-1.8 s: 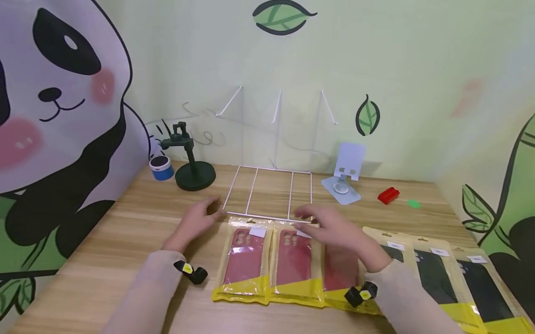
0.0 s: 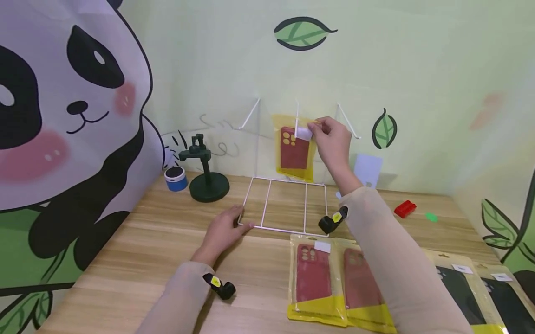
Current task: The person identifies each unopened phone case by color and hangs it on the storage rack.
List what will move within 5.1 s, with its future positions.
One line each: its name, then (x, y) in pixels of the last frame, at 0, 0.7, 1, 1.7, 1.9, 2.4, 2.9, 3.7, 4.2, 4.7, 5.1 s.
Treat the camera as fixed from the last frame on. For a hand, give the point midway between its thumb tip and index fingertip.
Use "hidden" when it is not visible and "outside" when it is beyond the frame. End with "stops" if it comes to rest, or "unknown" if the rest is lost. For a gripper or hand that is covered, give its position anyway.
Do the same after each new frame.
red phone case in yellow pouch: (315, 277) (315, 277) (315, 277) (309, 288) (307, 289) (307, 289) (304, 282) (308, 280) (329, 292) (322, 280) (310, 255)
right hand: (303, 127) (307, 217) (309, 233) (303, 243) (304, 246) (305, 247) (307, 234) (307, 226) (314, 234) (320, 226) (319, 213)

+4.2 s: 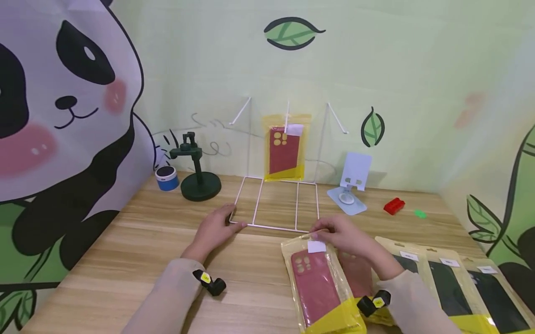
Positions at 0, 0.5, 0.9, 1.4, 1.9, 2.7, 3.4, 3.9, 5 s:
red phone case in yellow pouch: (319, 287) (312, 274) (301, 249) (283, 185) (288, 170) (282, 155) stops
right hand: (305, 230) (310, 222) (309, 208) (297, 139) (300, 135) (298, 135) (304, 135) (313, 135) (349, 239)

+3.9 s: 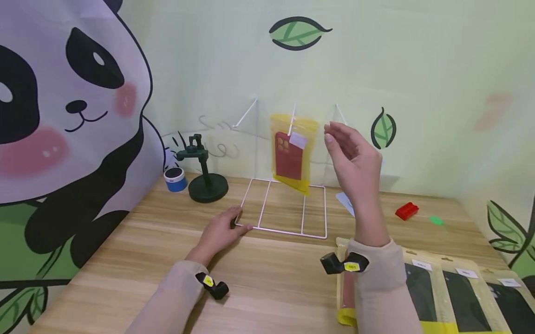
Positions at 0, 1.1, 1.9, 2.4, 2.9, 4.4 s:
red phone case in yellow pouch: (352, 285) (352, 285) (367, 284) (361, 272) (358, 258) (281, 170)
right hand: (319, 136) (359, 244) (362, 245) (360, 234) (359, 216) (300, 139)

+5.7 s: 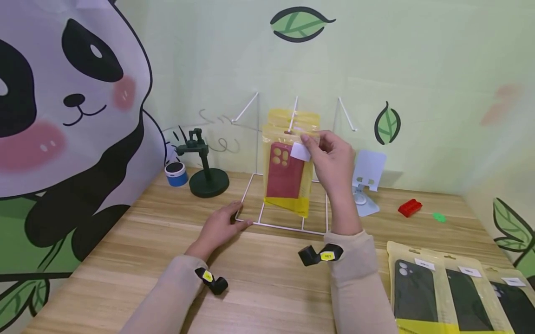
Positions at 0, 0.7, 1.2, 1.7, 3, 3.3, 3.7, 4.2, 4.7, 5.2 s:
black phone case in yellow pouch: (415, 291) (415, 291) (415, 291) (415, 291) (415, 291) (420, 291) (413, 281) (413, 204) (367, 170) (362, 174)
right hand: (298, 140) (303, 137) (309, 138) (334, 169) (407, 251) (407, 250) (401, 231) (428, 174) (374, 129) (364, 132)

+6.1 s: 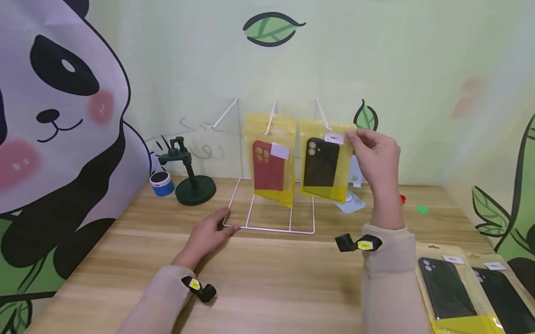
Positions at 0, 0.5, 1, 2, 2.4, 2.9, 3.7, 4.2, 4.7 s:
black phone case in yellow pouch: (447, 290) (447, 290) (447, 290) (416, 254) (399, 201) (320, 173) (321, 172) (322, 172) (324, 163)
right hand: (340, 135) (356, 145) (401, 227) (414, 206) (408, 164) (338, 134) (336, 134) (335, 136) (325, 152)

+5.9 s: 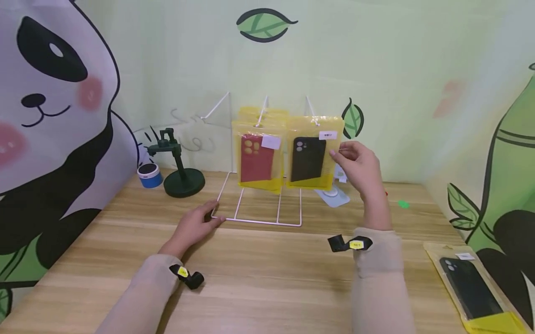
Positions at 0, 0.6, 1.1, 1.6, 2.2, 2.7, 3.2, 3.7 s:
black phone case in yellow pouch: (471, 289) (471, 289) (439, 278) (429, 282) (403, 245) (310, 162) (317, 165) (319, 164)
right hand: (326, 151) (401, 206) (408, 242) (395, 246) (380, 211) (329, 141) (329, 137) (327, 141)

